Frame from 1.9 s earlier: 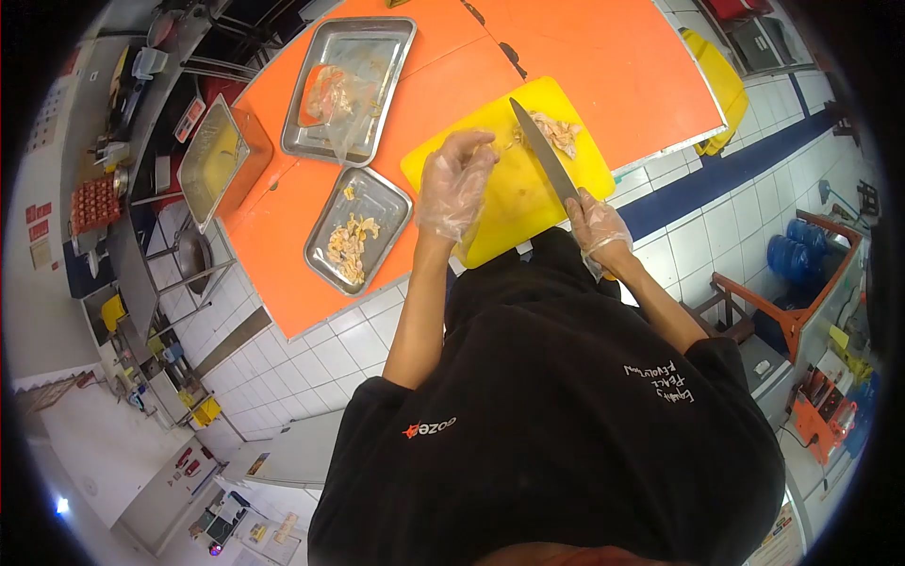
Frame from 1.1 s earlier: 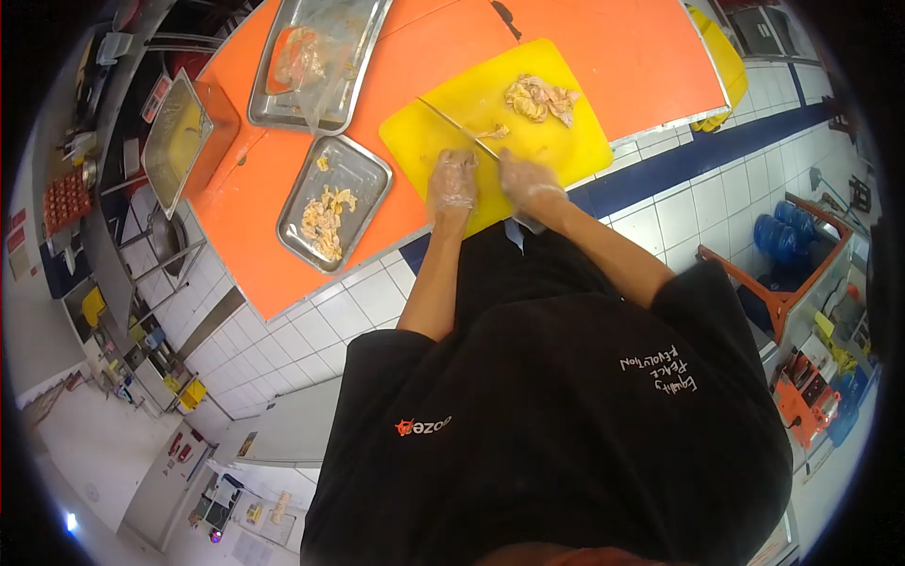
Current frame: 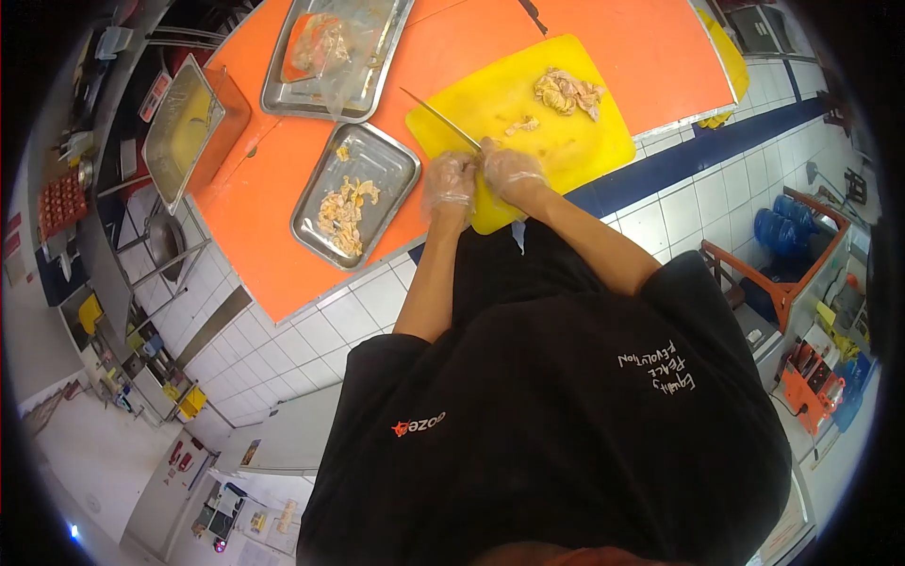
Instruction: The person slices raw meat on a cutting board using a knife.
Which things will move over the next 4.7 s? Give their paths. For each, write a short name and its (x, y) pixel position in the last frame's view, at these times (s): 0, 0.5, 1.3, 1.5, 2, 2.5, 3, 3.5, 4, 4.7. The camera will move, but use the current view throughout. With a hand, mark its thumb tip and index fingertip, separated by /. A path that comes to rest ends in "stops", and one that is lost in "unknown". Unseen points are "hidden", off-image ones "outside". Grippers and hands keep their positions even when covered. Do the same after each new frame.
large kitchen knife: (464, 136) (560, 162) (538, 160) (560, 139) (596, 121) (603, 125) (584, 126) (570, 142) (567, 148) (473, 106)
small strip of raw meat: (477, 158) (482, 146) (477, 152) (417, 159) hidden hidden hidden hidden hidden hidden
yellowish piece of raw meat: (554, 92) (554, 92) (554, 92) (554, 92) (554, 92) (534, 102) (522, 130) (507, 137) (509, 129) (501, 121)
left hand: (473, 166)/(471, 165) (460, 163)/(454, 160) (483, 158)/(477, 149) (427, 155)/(421, 149) (524, 102)/(525, 82) (528, 94)/(528, 95) (523, 128)/(526, 122) (482, 161)/(472, 164) (502, 144)/(498, 140) (503, 143)/(501, 141)
right hand: (491, 162)/(494, 156) (583, 193)/(587, 184) (560, 177)/(560, 174) (579, 162)/(575, 155) (611, 146)/(615, 145) (616, 148)/(617, 147) (604, 153)/(606, 149) (592, 162)/(597, 160) (590, 172)/(592, 167) (506, 133)/(506, 126)

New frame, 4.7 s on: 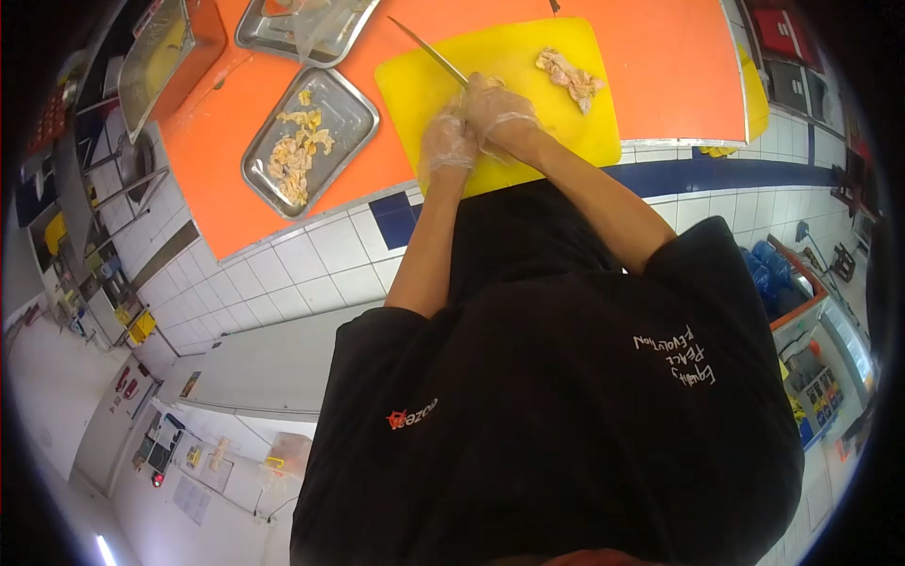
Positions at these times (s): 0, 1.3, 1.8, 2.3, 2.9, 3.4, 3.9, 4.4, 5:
large kitchen knife: (451, 69) (522, 138) (486, 104) (538, 119) (535, 124) (488, 113) (531, 157) (484, 110) (468, 93)
yellowish piece of raw meat: (478, 91) (487, 104) (474, 124) (466, 113) (483, 118) (482, 110) (488, 120) (480, 122) (478, 115)
left hand: (473, 115)/(473, 113) (476, 121)/(467, 123) (474, 129)/(468, 144) (484, 116)/(465, 93) (463, 115)/(449, 106) (479, 113)/(473, 117) stops
right hand: (480, 105)/(483, 98) (552, 169)/(552, 156) (516, 133)/(518, 125) (558, 146)/(565, 142) (558, 159)/(561, 152) (517, 147)/(517, 138) (561, 197)/(563, 187) (512, 146)/(513, 133) (497, 130)/(499, 117)

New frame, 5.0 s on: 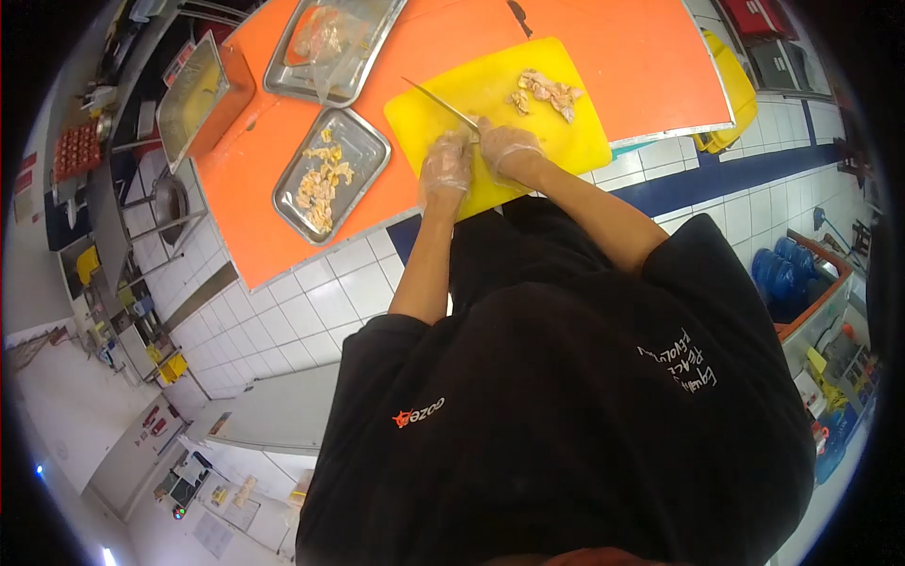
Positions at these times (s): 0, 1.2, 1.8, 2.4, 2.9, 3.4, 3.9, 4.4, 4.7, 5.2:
large kitchen knife: (462, 117) (517, 137) (441, 107) (512, 168) (442, 133) (489, 155) (485, 142) (502, 139) (497, 143) (492, 138)
yellowish piece of raw meat: (472, 134) (459, 129) (459, 139) (444, 144) (442, 143) (446, 141) (451, 152) (457, 143) (467, 133) (453, 134)
left hand: (468, 147)/(468, 141) (434, 134)/(430, 129) (462, 142)/(461, 138) (453, 155)/(448, 152) (450, 154)/(449, 151) (452, 154)/(447, 155) (441, 162)/(435, 176) (433, 154)/(424, 157) (464, 142)/(463, 138) (446, 135)/(431, 133)
right hand: (491, 146)/(493, 135) (545, 166)/(544, 155) (472, 128)/(473, 121) (540, 188)/(546, 185) (470, 151)/(472, 146) (522, 178)/(523, 168) (514, 162)/(517, 154) (528, 158)/(531, 152) (527, 168)/(528, 158) (518, 162)/(521, 152)

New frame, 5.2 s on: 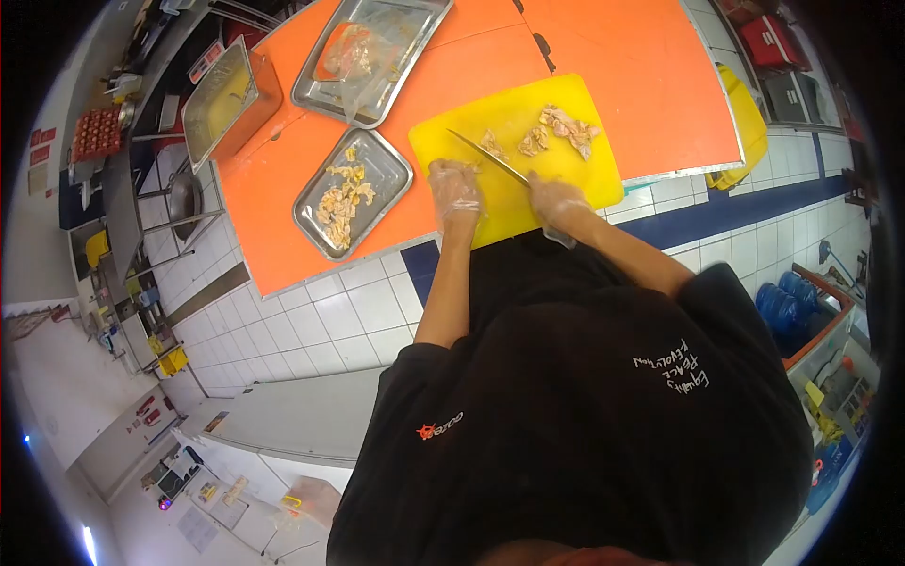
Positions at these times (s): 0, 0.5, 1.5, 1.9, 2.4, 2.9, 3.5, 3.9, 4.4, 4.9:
large kitchen knife: (511, 171) (526, 189) (513, 194) (461, 162) (536, 190) (520, 200) (566, 161) (567, 163) (558, 180) (563, 170)
yellowish piece of raw meat: (474, 166) (478, 173) (478, 173) (478, 190) (472, 184) (481, 184) (345, 179) (429, 160) (523, 148) (513, 150)
left hand: (467, 166)/(453, 162) (477, 178)/(472, 176) (472, 185)/(473, 184) (481, 197)/(479, 191) (478, 188)/(468, 181) (491, 191)/(468, 161) (373, 174)/(367, 166) (525, 153)/(524, 132) (394, 165)/(390, 161) (517, 147)/(509, 143)
right hand: (534, 196)/(538, 186) (548, 206)/(555, 199) (543, 221)/(545, 213) (490, 186)/(491, 176) (558, 213)/(565, 207) (539, 218)/(547, 214) (579, 189)/(590, 179) (580, 189)/(590, 184) (577, 201)/(584, 197) (580, 198)/(586, 189)

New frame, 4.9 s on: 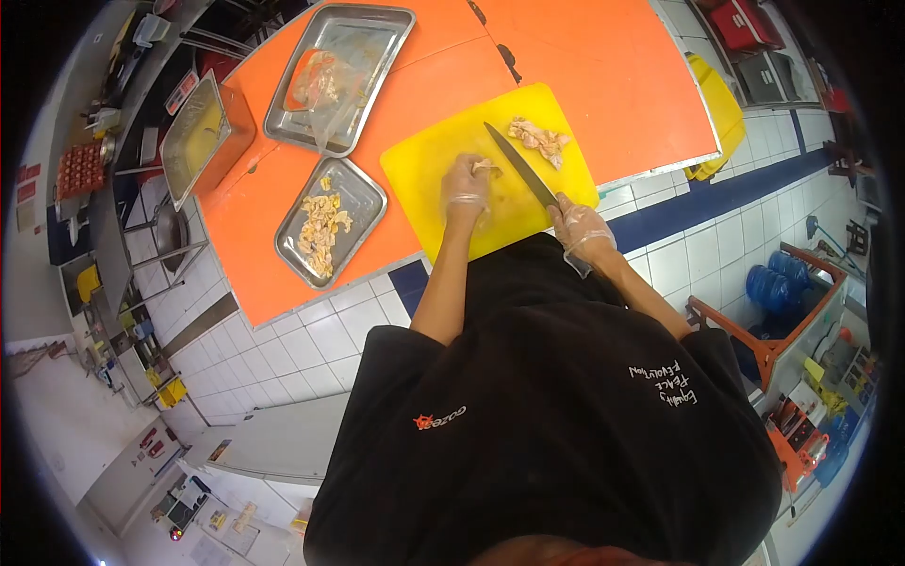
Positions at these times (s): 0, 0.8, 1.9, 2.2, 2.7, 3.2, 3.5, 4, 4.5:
large kitchen knife: (534, 183) (519, 187) (505, 210) (436, 163) (510, 209) (501, 204) (514, 186) (498, 199) (445, 158)
yellowish piece of raw meat: (484, 167) (457, 182) (453, 180) (449, 183) (445, 190) (449, 170) stops
left hand: (487, 164)/(479, 160) (435, 189)/(429, 184) (448, 182)/(447, 185) (450, 186)/(449, 186) (429, 187)/(426, 183) (442, 186)/(444, 167) (429, 189)/(428, 182) (442, 178)/(440, 173) (449, 183)/(450, 182)
right hand: (554, 209)/(560, 199) (539, 207)/(547, 204) (536, 236)/(534, 223) (462, 183)/(465, 178) (537, 228)/(542, 225) (521, 229)/(528, 220) (531, 211)/(540, 206) (522, 224)/(528, 217) (470, 178)/(475, 173)

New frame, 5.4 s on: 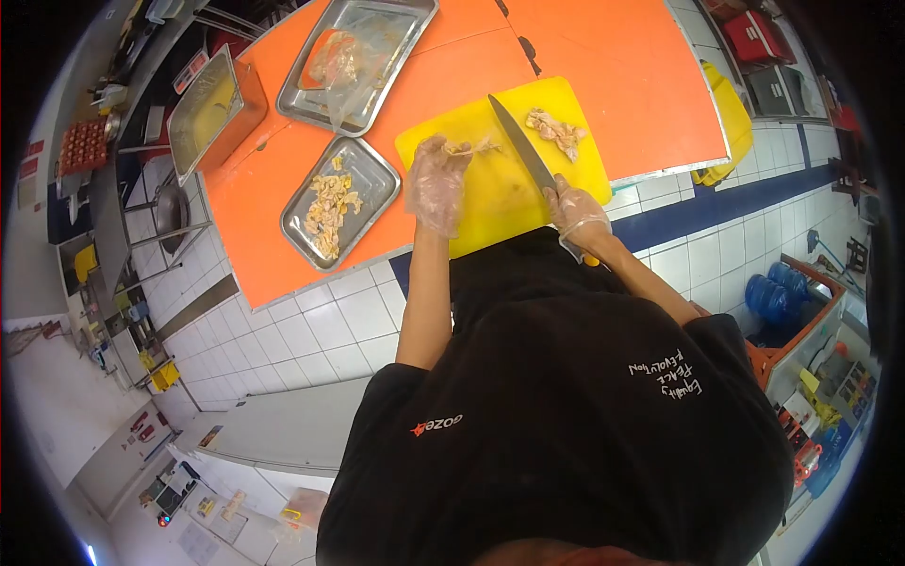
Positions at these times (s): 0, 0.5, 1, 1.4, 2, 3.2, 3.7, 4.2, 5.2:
large kitchen knife: (534, 164) (514, 193) (471, 155) (535, 167) (491, 200) (596, 167) (570, 161) (549, 184) (559, 164)
yellowish piece of raw meat: (465, 149) (478, 149) (481, 147) (483, 145) (429, 169) hidden hidden hidden hidden
pink piece of raw meat: (557, 133) (557, 133) (557, 133) (557, 133) (557, 133) (533, 131) (507, 138) (508, 152) (482, 166)
left hand: (439, 150)/(438, 142) (465, 176)/(461, 169) (462, 174)/(461, 169) (456, 191)/(451, 185) (438, 167)/(431, 161) (537, 128)/(533, 138) (493, 130)/(495, 140) (512, 147)/(513, 165) (469, 166)/(474, 169)
right hand: (549, 192)/(559, 181) (538, 220)/(541, 215) (501, 186)/(503, 179) (551, 192)/(560, 187) (508, 220)/(510, 217) (598, 194)/(600, 186) (580, 192)/(586, 183) (567, 211)/(571, 209) (578, 190)/(583, 187)

